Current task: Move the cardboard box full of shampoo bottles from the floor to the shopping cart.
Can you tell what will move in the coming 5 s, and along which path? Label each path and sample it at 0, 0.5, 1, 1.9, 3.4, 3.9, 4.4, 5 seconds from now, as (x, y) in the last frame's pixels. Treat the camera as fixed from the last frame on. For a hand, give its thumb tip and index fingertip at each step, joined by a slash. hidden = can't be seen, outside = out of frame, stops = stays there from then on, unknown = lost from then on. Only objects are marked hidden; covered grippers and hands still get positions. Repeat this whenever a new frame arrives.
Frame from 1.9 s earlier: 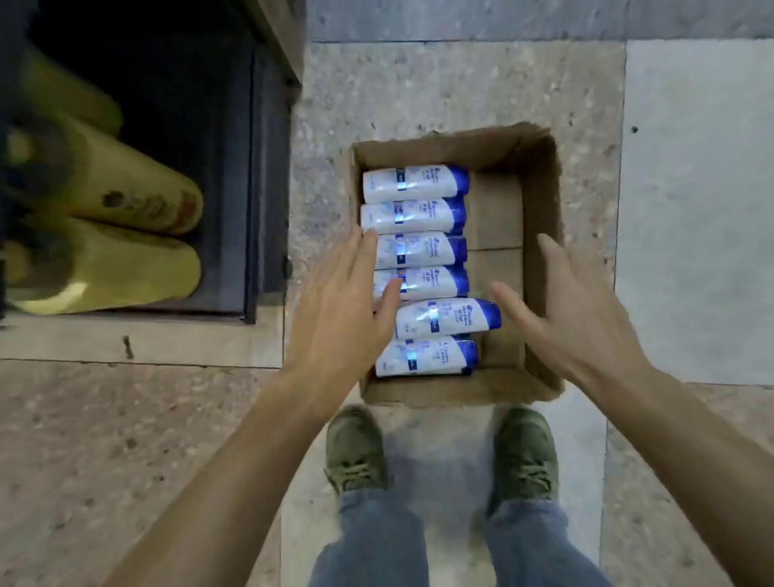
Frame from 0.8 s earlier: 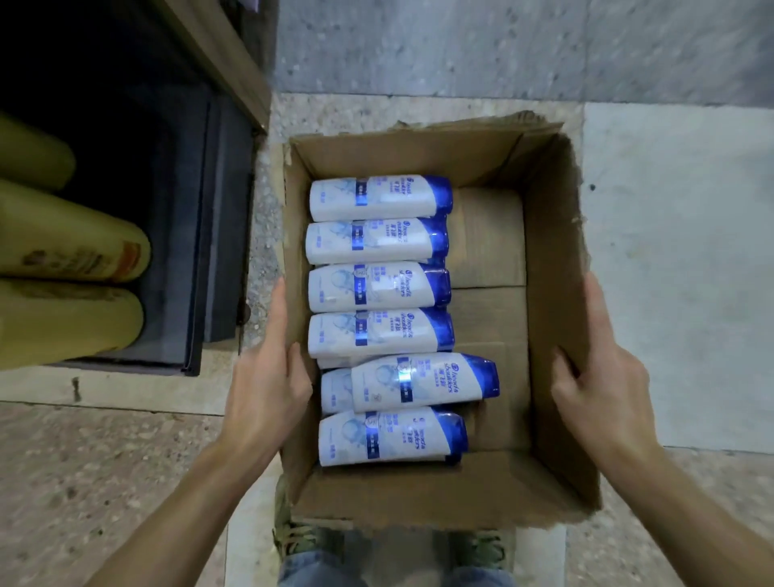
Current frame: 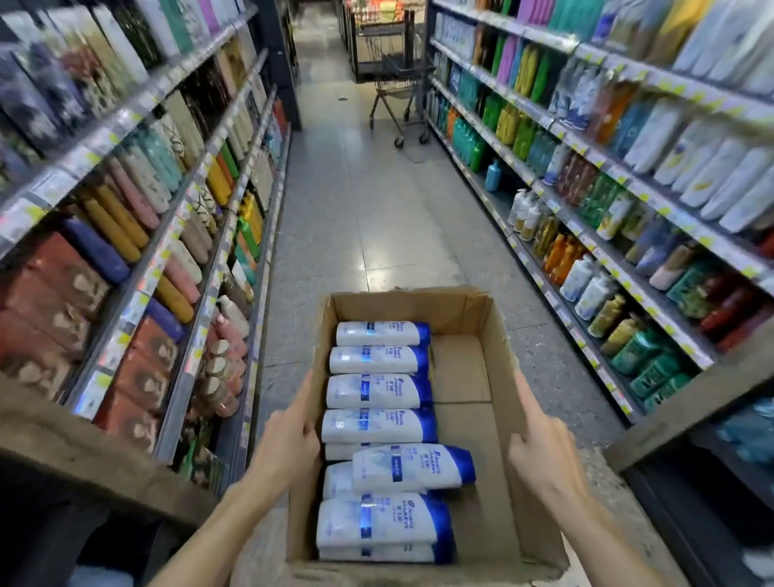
open cardboard box: (421, 436) (453, 214) (466, 95) (437, 42) (418, 16) (407, 22) (401, 38) (401, 64)
white shampoo bottle with blue cap: (382, 333) (421, 173) (442, 70) (423, 33) (407, 17) (396, 25) (391, 42) (391, 69)
white shampoo bottle with blue cap: (379, 359) (418, 186) (441, 78) (423, 36) (407, 18) (397, 26) (392, 44) (392, 70)
white shampoo bottle with dark blue cap: (379, 391) (421, 192) (446, 78) (426, 32) (411, 11) (399, 18) (395, 33) (395, 58)
white shampoo bottle with blue cap: (379, 426) (421, 214) (446, 91) (426, 42) (411, 20) (400, 27) (396, 44) (396, 71)
white shampoo bottle with blue cap: (412, 467) (445, 228) (466, 96) (437, 41) (419, 17) (406, 24) (402, 40) (402, 67)
white shampoo bottle with blue cap: (383, 519) (425, 250) (455, 107) (430, 48) (416, 23) (405, 32) (401, 49) (402, 77)
left hand: (318, 428)/(320, 360) (373, 221)/(378, 183) (420, 96)/(424, 69) (409, 42)/(415, 29) (401, 21)/(401, 13) (390, 30)/(389, 23) (387, 47)/(383, 41) (388, 75)/(384, 72)
right hand: (519, 441)/(519, 363) (519, 224)/(516, 169) (511, 95)/(507, 63) (466, 48)/(461, 29) (435, 20)/(430, 10) (422, 29)/(418, 18) (415, 47)/(412, 37) (414, 72)/(412, 65)

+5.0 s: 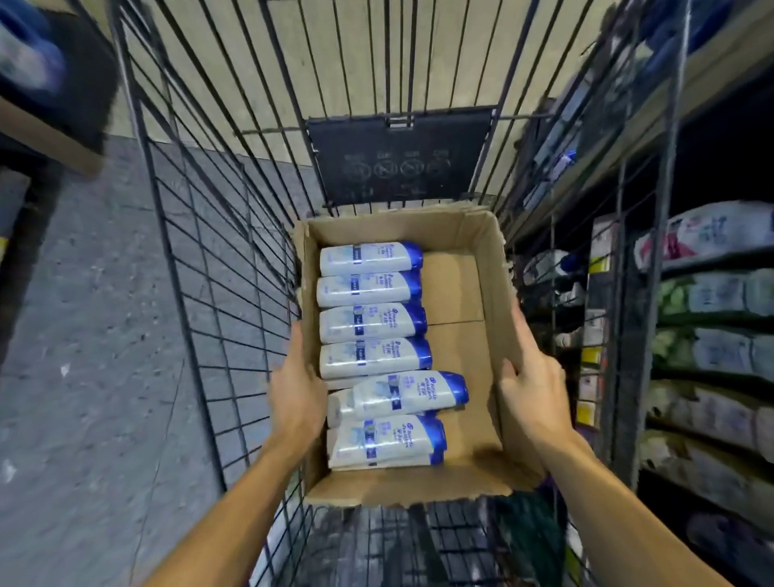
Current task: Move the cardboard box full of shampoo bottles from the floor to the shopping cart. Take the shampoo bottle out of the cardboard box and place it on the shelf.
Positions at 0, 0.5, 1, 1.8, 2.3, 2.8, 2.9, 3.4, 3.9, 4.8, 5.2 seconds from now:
white shampoo bottle with blue cap: (370, 258) (373, 278) (377, 280) (386, 275) (378, 283) (367, 288) (364, 290) (343, 299) (551, 542) hidden hidden
white shampoo bottle with blue cap: (368, 288) (372, 305) (376, 307) (376, 307) (368, 307) (365, 318) (362, 322) (351, 328) outside hidden hidden
white shampoo bottle with blue cap: (409, 393) (411, 396) (389, 399) (389, 399) (389, 399) (389, 399) (389, 399) (389, 399) hidden hidden hidden
left hand: (302, 372)/(297, 315) (325, 383)/(309, 336) (353, 392)/(338, 337) (375, 294)/(386, 274) (381, 301)/(413, 261) (362, 307)/(388, 271) (364, 310)/(383, 273) (365, 306)/(361, 307) (568, 514)/(551, 488) unknown
right hand: (505, 363)/(521, 299) (495, 375)/(510, 316) (474, 381)/(509, 329) (395, 390)/(429, 401) (387, 304)/(413, 311) (381, 305)/(410, 324) (381, 309)/(398, 318) (361, 292)/(368, 300) (540, 573)/(589, 551) unknown

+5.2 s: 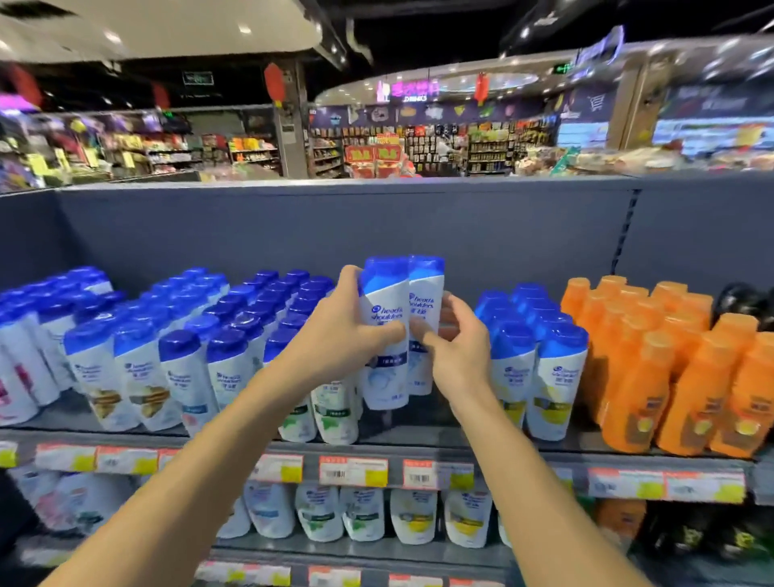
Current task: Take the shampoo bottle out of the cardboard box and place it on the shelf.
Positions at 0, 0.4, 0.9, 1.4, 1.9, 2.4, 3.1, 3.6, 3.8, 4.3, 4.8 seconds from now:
white shampoo bottle with blue cap: (386, 333) (378, 276) (385, 271) (390, 272) (392, 273) (396, 270) (397, 312) (404, 320) stops
white shampoo bottle with blue cap: (422, 324) (420, 304) (424, 322) (429, 320) (433, 317) stops
left hand: (401, 325)/(379, 298) (396, 273)/(378, 248) (402, 273)/(386, 246) (405, 274)/(392, 246) (407, 274)/(394, 247) (407, 275)/(395, 242) (398, 311)/(396, 278) (400, 314)/(399, 286) (401, 313)/(403, 286) (406, 275)/(404, 239) outside
right hand: (409, 316)/(423, 296) (408, 306)/(426, 288) (419, 323)/(433, 308) (426, 325)/(441, 308) (411, 332)/(438, 324) (400, 388)/(438, 364) (412, 483)/(446, 454) (412, 460)/(450, 445) (413, 454)/(452, 440) (407, 453)/(433, 423) outside

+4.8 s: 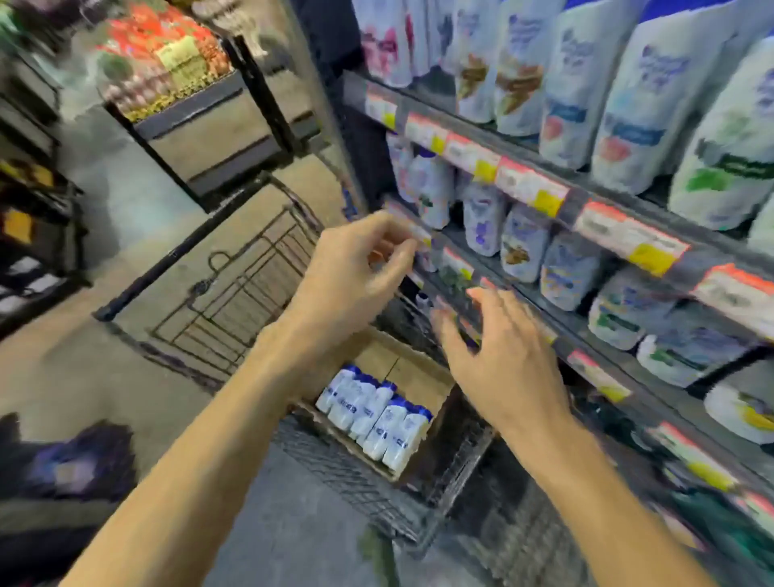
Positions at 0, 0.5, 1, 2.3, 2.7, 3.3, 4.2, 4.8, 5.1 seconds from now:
white shampoo bottle with dark blue cap: (358, 402) (358, 402) (355, 404) outside hidden hidden hidden outside outside
white shampoo bottle with blue cap: (374, 411) (374, 411) (373, 413) outside outside outside outside stops
left hand: (409, 244)/(409, 247) (318, 358)/(314, 363) (362, 405)/(357, 382) outside unknown
right hand: (439, 312)/(465, 293) (340, 382)/(341, 393) (365, 396)/(383, 405) outside unknown

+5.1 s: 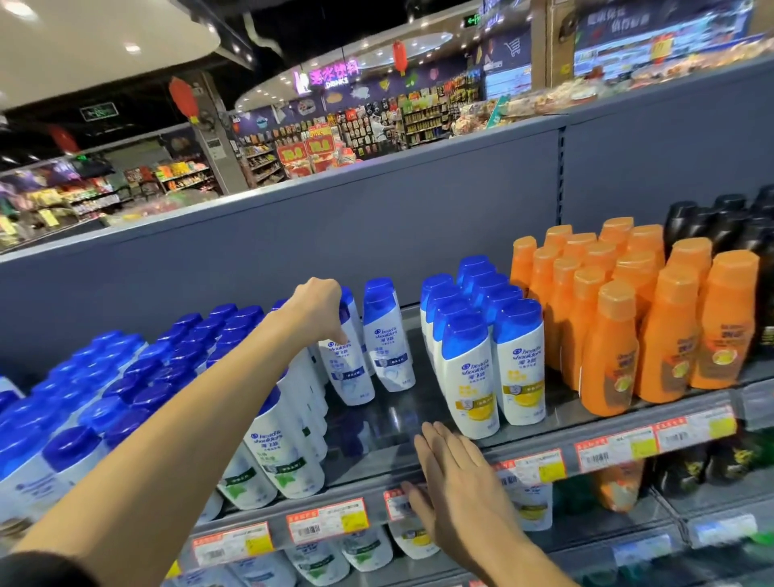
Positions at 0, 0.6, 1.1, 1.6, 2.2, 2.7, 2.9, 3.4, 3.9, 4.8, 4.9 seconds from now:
white shampoo bottle with dark blue cap: (346, 351) (355, 350) (354, 346) (346, 330) stops
white shampoo bottle with blue cap: hidden hidden hidden hidden hidden outside outside outside outside (318, 441) (308, 423)
white shampoo bottle with blue cap: hidden hidden hidden hidden hidden outside outside outside outside (387, 406) (382, 387)
left hand: (342, 343)/(324, 318) (337, 331)/(335, 308) (344, 334)/(337, 311) (261, 498)/(243, 530) outside outside outside outside outside (346, 449)/(275, 362) (331, 436)/(256, 327)
right hand: (414, 490)/(428, 446) (414, 487)/(428, 458) (415, 520)/(427, 459) (309, 544)/(319, 517) outside outside outside outside outside (366, 412)/(391, 365) (363, 388)/(388, 346)

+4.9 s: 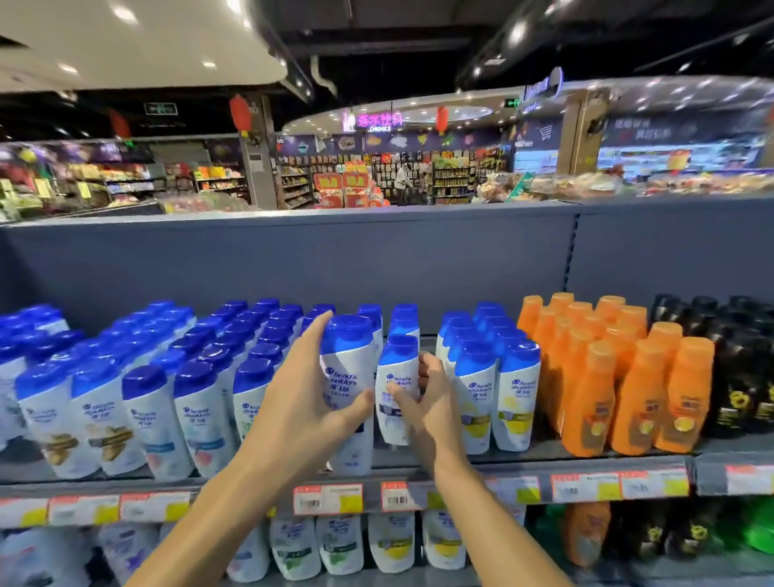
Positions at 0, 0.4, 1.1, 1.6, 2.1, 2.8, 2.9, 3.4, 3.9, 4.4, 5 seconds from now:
white shampoo bottle with blue cap: (348, 393) (353, 360) (361, 358) (371, 359) (366, 369) (368, 367) (368, 367) (368, 367) hidden hidden hidden
white shampoo bottle with blue cap: (397, 390) (399, 372) (404, 364) (404, 367) (404, 367) (404, 367) (404, 367) (404, 367) hidden hidden hidden
left hand: (379, 395)/(336, 309) (376, 357)/(348, 284) (380, 354)/(367, 266) (385, 356)/(387, 309) (364, 354)/(364, 330) (373, 366)/(371, 324) (376, 377)/(374, 337) outside outside outside outside
right hand: (387, 383)/(411, 355) (398, 367)/(408, 352) (398, 383)/(426, 352) (398, 484)/(413, 460) (401, 487)/(419, 462) (400, 491)/(416, 467) (396, 498)/(418, 458) outside outside outside outside

